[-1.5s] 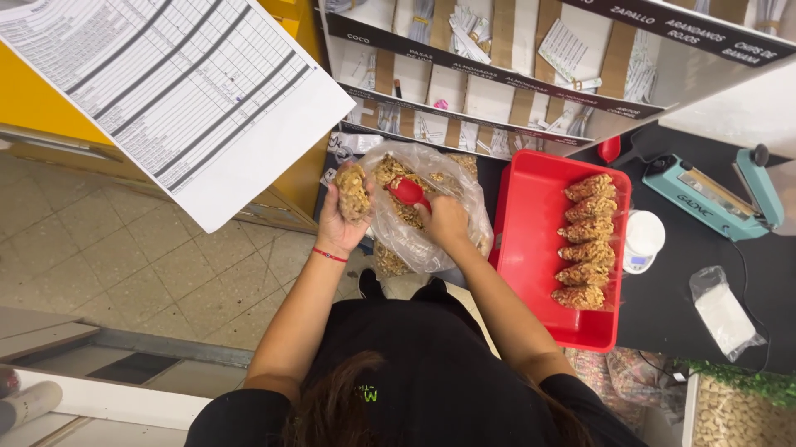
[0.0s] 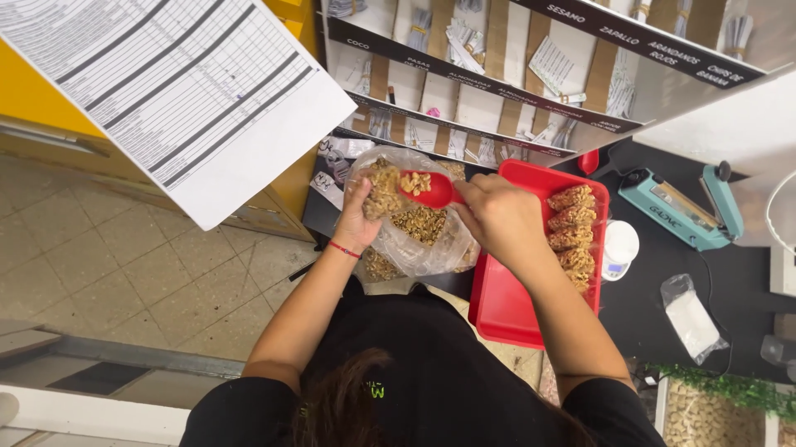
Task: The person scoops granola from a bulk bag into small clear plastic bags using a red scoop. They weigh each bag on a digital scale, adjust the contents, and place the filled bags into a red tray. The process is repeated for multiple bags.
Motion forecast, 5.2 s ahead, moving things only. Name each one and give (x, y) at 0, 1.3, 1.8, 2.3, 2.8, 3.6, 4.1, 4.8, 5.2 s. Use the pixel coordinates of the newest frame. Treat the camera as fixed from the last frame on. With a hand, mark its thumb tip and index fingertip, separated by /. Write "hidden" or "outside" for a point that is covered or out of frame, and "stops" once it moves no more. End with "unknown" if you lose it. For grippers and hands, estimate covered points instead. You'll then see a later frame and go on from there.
red plastic scoop: (430, 190) (471, 190) (415, 208) stops
small clear bag of granola: (382, 189) (390, 189) (417, 188) (504, 212) (602, 216) (670, 237) (652, 239) (657, 237) (666, 234)
left hand: (366, 179)/(373, 174) (371, 174)/(385, 162) (394, 166)/(416, 164) (481, 239)/(496, 184) (602, 240)/(602, 197) (667, 249)/(666, 223) (645, 255)/(642, 219) (650, 255)/(645, 211) (663, 257)/(654, 208)
right hand: (457, 207)/(458, 189) (492, 214)/(498, 196) (442, 213)/(454, 191) (524, 202)/(530, 202) (680, 277)/(628, 239) (744, 266)/(696, 244) (689, 246)/(658, 235) (650, 249)/(661, 225) (656, 256)/(669, 228)

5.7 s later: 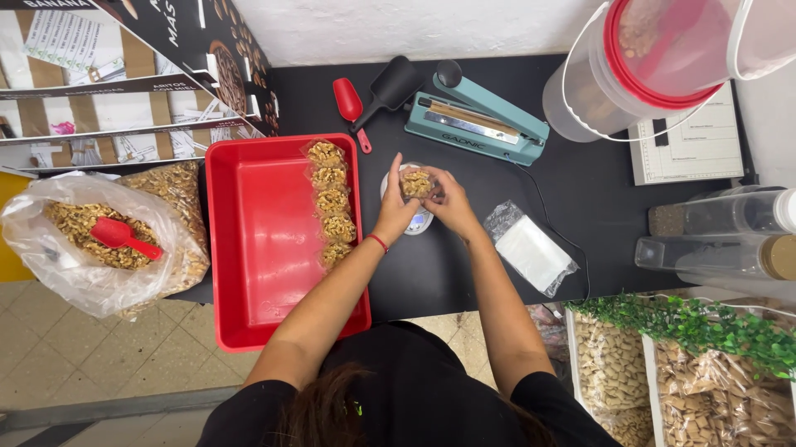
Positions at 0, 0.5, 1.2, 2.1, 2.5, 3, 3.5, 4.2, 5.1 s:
small piece of granola: hidden hidden hidden hidden (440, 174) (455, 233) (433, 201) hidden hidden
left hand: (419, 203)/(399, 154) (424, 211)/(399, 158) (416, 207)/(406, 159) (418, 206)/(409, 156) (421, 210)/(404, 155) (380, 251)/(372, 206) (376, 284)/(375, 262) (373, 292)/(376, 272) (92, 299)/(81, 286)
right hand: (422, 203)/(422, 168) (422, 208)/(429, 175) (442, 199)/(445, 176) (426, 190)/(432, 186) (440, 177)/(447, 175) (458, 234)/(460, 232) (432, 201)/(438, 205) (441, 181)/(446, 184) (117, 268)/(112, 254)

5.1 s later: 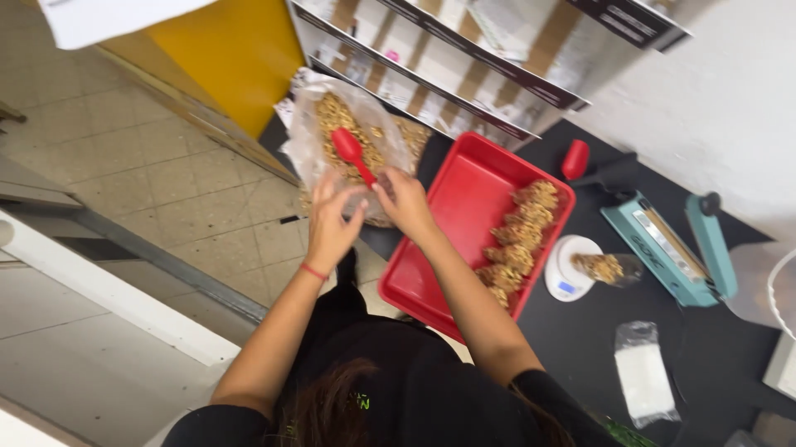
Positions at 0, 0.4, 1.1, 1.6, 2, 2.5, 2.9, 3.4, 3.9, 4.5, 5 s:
red plastic scoop: (351, 150) (348, 148) (342, 146) (374, 155) (520, 250) (688, 299) (685, 289) (688, 296) (687, 317) (685, 318) (651, 303)
small clear bag of granola: (604, 267) (604, 267) (604, 267) (604, 267) (604, 267) (610, 265) (609, 263) (610, 261) (611, 271) (623, 272) (610, 275)
left hand: (364, 202)/(365, 188) (319, 160)/(304, 140) (304, 152)/(287, 106) (315, 165)/(295, 117) (489, 241)/(517, 205) (598, 290)/(624, 245) (597, 282)/(626, 236) (612, 286)/(638, 231) (612, 293)/(634, 270) (644, 295)/(642, 239) (624, 293)/(621, 242)
right hand: (373, 185)/(375, 173) (368, 169)/(366, 156) (345, 163)/(354, 155) (384, 180)/(397, 169) (524, 276)/(538, 259) (703, 322)/(710, 305) (701, 309)/(707, 292) (701, 317)/(710, 302) (694, 339)/(708, 328) (689, 340)/(701, 328) (657, 320)/(667, 307)

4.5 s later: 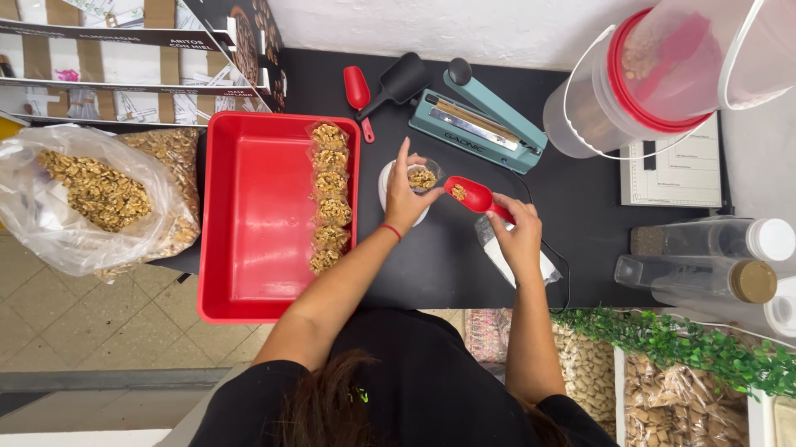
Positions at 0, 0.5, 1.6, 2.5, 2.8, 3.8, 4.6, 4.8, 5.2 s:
red plastic scoop: (473, 195) (452, 195) (475, 202) (464, 203) (471, 205) (447, 168) (459, 164) (476, 152) (466, 164)
left hand: (443, 190)/(406, 140) (434, 196)/(397, 151) (438, 190)/(415, 148) (432, 205)/(406, 141) (422, 211)/(401, 130) (414, 252)/(386, 184) (416, 200)/(427, 143) (427, 202)/(418, 145) (425, 205)/(414, 149)
right hand: (487, 213)/(492, 196) (467, 206)/(468, 190) (487, 216)/(492, 199) (479, 216)/(483, 200) (486, 219)/(490, 202) (472, 179)/(469, 162) (486, 174)/(480, 159) (472, 178)/(465, 178) (455, 179)/(442, 183)

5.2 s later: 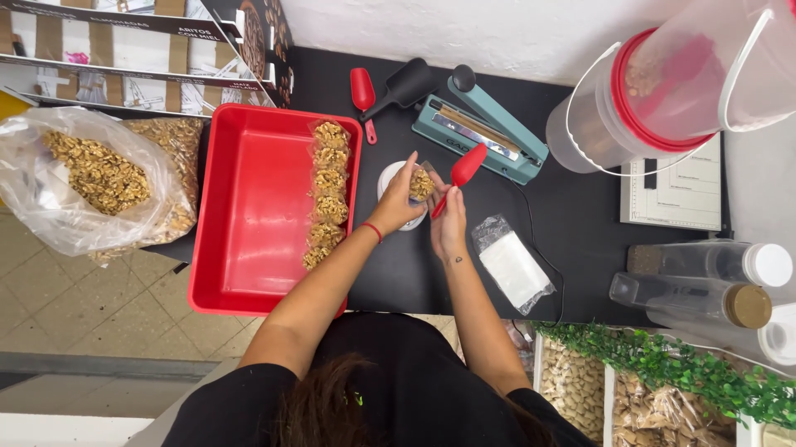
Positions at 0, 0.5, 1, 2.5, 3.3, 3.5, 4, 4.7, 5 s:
red plastic scoop: (465, 169) (455, 164) (457, 163) (394, 273) stops
small clear bag of granola: (423, 184) (413, 185) (413, 183) (409, 184) (409, 186) (408, 185) (404, 196) (300, 287) (310, 289)
left hand: (423, 208)/(416, 152) (419, 209)/(408, 157) (424, 208)/(412, 164) (376, 269)/(381, 253) (394, 202)/(394, 164) (394, 199)/(394, 173) (376, 191)/(371, 189) (302, 305)/(301, 262) (312, 304)/(301, 264)
right hand: (454, 184)/(441, 187) (447, 182)/(433, 188) (450, 181)/(436, 186) (406, 289)/(411, 283) (436, 197)/(440, 180) (426, 192)/(427, 175) (415, 194)/(413, 195) (319, 293)/(321, 293) (331, 290)/(331, 290)

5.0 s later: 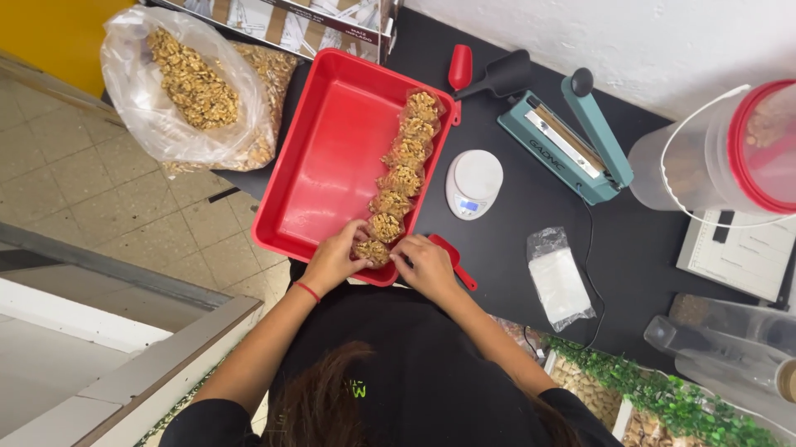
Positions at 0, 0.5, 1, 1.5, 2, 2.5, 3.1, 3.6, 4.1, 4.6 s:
empty clear plastic bag: hidden hidden hidden hidden hidden (539, 221) (455, 221) (423, 237) (392, 257) (366, 270)
left hand: (369, 267)/(367, 225) (367, 251)/(369, 226) (527, 255)/(536, 244) (553, 263)/(546, 253) (551, 243)/(544, 246) (526, 209)/(528, 205) (441, 208)/(441, 200) (400, 227)/(398, 214) (375, 230)/(385, 217) (340, 255)/(347, 251)
right hand: (394, 258)/(394, 258) (433, 260)/(438, 256) (519, 286)/(530, 281) (535, 292)/(557, 283) (531, 292)/(555, 282) (535, 257)/(541, 248) (487, 229)/(479, 237) (459, 239)/(447, 254) (427, 258)/(422, 264) (394, 277)/(390, 287)

